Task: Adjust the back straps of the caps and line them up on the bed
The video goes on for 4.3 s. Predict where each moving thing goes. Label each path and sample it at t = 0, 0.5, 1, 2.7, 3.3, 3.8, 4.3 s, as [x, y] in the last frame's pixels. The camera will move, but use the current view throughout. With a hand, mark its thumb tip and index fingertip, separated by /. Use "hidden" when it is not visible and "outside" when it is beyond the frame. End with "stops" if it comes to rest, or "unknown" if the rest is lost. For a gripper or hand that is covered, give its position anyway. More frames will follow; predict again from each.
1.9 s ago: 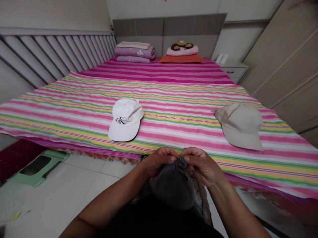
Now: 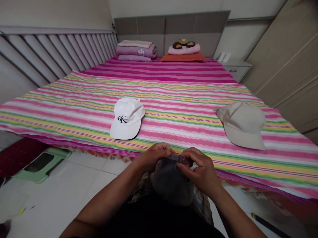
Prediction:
gray "Always" cap: [171, 182] [172, 181] [174, 177] [179, 161] [184, 136] [181, 137] [181, 138]
left hand: [172, 153]/[168, 156] [174, 155]/[170, 157] [174, 149]/[172, 152] [160, 135]/[166, 135] [171, 114]/[176, 110] [170, 116]/[172, 114] [168, 111]/[168, 112]
right hand: [178, 163]/[180, 160] [181, 158]/[177, 161] [186, 151]/[183, 159] [201, 152]/[194, 147] [198, 119]/[195, 119] [194, 117]/[191, 117] [202, 124]/[203, 129]

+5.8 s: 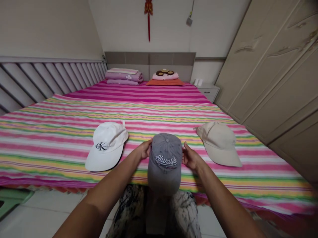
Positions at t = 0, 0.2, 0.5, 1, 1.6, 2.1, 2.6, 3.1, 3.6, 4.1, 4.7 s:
gray "Always" cap: [165, 162] [168, 162] [182, 151] [189, 144] stops
left hand: [155, 140]/[159, 144] [158, 140]/[164, 141] [171, 131]/[175, 132] [175, 129]/[179, 131] [178, 150]/[175, 143] [154, 154]/[150, 148] [112, 169]/[114, 170] [97, 172]/[96, 175] [98, 173]/[97, 175] [98, 173]/[97, 174] [89, 174]/[88, 174]

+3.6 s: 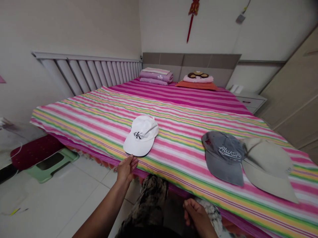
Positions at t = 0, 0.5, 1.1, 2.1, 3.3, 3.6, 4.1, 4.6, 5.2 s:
white CK cap: [141, 136] [141, 136] [141, 136] [143, 128] [183, 177] [179, 180] [173, 184] [178, 186] [187, 195]
left hand: [133, 156]/[132, 157] [133, 155]/[132, 156] [127, 154]/[127, 154] [138, 142]/[135, 137] unknown
right hand: [183, 199]/[185, 208] [182, 200]/[183, 210] [181, 201]/[183, 211] [180, 202]/[183, 213] [220, 161]/[197, 154] [210, 157]/[188, 155] [202, 159]/[181, 159] [212, 164]/[192, 164] [224, 180]/[210, 178]

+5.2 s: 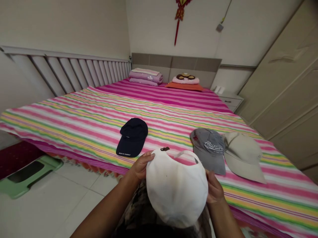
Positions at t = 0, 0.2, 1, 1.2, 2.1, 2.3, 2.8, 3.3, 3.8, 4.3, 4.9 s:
white CK cap: [177, 188] [179, 195] [178, 205] [178, 207] [172, 203] [172, 202] [173, 202] [177, 206] [179, 209] stops
left hand: [155, 156]/[160, 154] [159, 162]/[162, 160] [171, 166]/[175, 160] [175, 168]/[179, 160] [174, 164]/[174, 158] [170, 159]/[170, 154] [171, 159]/[169, 154] [176, 171]/[176, 161] [181, 179]/[181, 167] [180, 175]/[179, 166] [178, 175]/[177, 165]
right hand: [208, 170]/[196, 170] [206, 182]/[202, 175] [213, 183]/[207, 184] [201, 174]/[199, 178] [190, 162]/[190, 171] [193, 165]/[199, 175] [193, 168]/[200, 177] [188, 173]/[190, 181] [189, 169]/[193, 179] [189, 170]/[189, 177] [189, 168]/[187, 176]

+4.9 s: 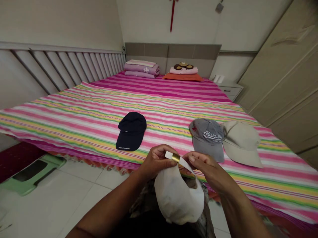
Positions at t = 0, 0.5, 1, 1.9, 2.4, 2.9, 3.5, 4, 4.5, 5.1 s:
white CK cap: [178, 195] [179, 196] [181, 197] [183, 186] [173, 176] [172, 175] [175, 173] [171, 161] [178, 138] [178, 132]
left hand: [177, 164]/[176, 155] [179, 166]/[176, 157] [175, 160]/[175, 166] [159, 143]/[161, 146] unknown
right hand: [187, 157]/[186, 165] [186, 161]/[189, 167] [183, 162]/[186, 167] [211, 153]/[203, 156] [203, 146]/[190, 148] [199, 158]/[190, 156] [195, 155]/[188, 155] [193, 153]/[181, 157] [189, 151]/[189, 148] [187, 146]/[188, 142]

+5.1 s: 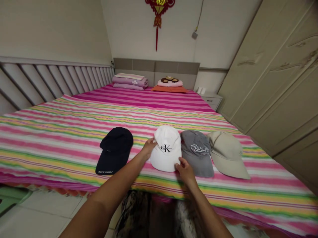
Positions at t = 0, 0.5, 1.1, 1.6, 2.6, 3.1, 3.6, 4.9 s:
navy blue cap: [115, 150] [115, 150] [115, 150] [115, 150] [106, 148] [107, 142] [152, 176] [173, 218]
left hand: [160, 143]/[157, 138] [159, 146]/[158, 140] [155, 147]/[155, 140] [139, 165]/[139, 160] [98, 168]/[95, 168] [99, 165]/[95, 160] unknown
right hand: [176, 163]/[177, 157] [174, 164]/[175, 157] [173, 166]/[175, 158] [163, 191]/[159, 188] [159, 201]/[155, 202] [157, 201]/[156, 207] [171, 164]/[164, 159] [208, 208]/[196, 203]

